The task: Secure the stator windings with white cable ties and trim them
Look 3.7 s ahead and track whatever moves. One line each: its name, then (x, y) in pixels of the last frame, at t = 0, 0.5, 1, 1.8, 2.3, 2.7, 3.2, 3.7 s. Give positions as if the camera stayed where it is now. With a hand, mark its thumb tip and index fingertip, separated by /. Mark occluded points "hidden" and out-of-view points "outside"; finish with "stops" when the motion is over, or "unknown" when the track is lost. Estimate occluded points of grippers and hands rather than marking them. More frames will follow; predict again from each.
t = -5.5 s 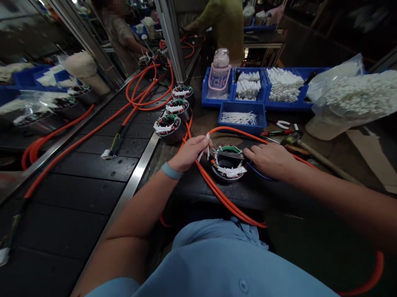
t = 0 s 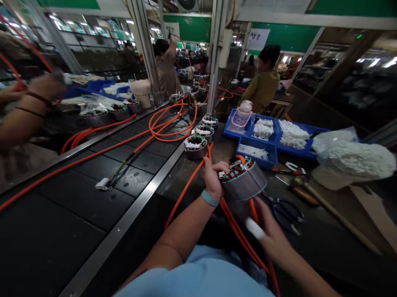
wound motor stator with orange cable: (243, 179) (240, 173) (242, 178) (239, 177) (239, 177) (239, 177) (241, 179) (221, 174)
blue-handled pliers: (281, 209) (281, 200) (275, 197) (275, 197) (275, 197) (275, 197) (275, 197) (272, 199)
red and black marker pen: (283, 172) (283, 172) (290, 172) (274, 176) (280, 177) (293, 208) (285, 188) (268, 175)
red marker cap: hidden hidden hidden hidden (228, 195) (252, 205) (281, 174) (275, 167)
left hand: (204, 157)/(227, 175) (237, 165)/(235, 177) (250, 187)/(246, 190) (237, 192)/(237, 204) (234, 198)/(237, 202) (260, 213)/(257, 203) (256, 195)/(242, 188) (197, 151)/(209, 167)
right hand: (253, 218)/(253, 199) (278, 205)/(271, 199) (285, 172)/(285, 170) (270, 173)/(268, 173) (276, 173)/(273, 173) (291, 208)/(286, 204) (282, 195)/(281, 182) (277, 201)/(273, 189)

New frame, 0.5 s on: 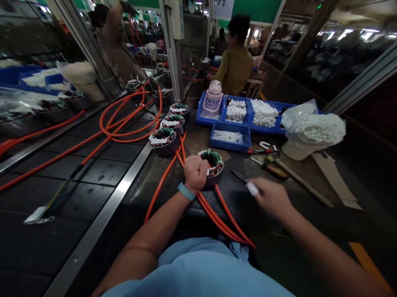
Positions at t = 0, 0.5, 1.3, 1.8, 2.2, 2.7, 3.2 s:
wound motor stator with orange cable: (210, 167) (214, 170) (210, 171) (210, 171) (210, 171) (212, 172) (190, 172)
red and black marker pen: (258, 152) (262, 152) (245, 162) (249, 163) (261, 195) (258, 170) (243, 158)
red marker cap: hidden hidden hidden (200, 193) (225, 199) (254, 156) (249, 150)
left hand: (205, 159)/(207, 171) (223, 178)/(221, 181) (206, 190)/(210, 200) (205, 196)/(210, 198) (231, 207)/(229, 195) (229, 185)/(217, 180) (156, 151)/(177, 166)
right hand: (252, 188)/(246, 184) (258, 153)/(258, 151) (240, 161)/(238, 161) (245, 160)/(243, 160) (259, 196)/(255, 192) (255, 178)/(254, 165) (253, 182)/(248, 172)

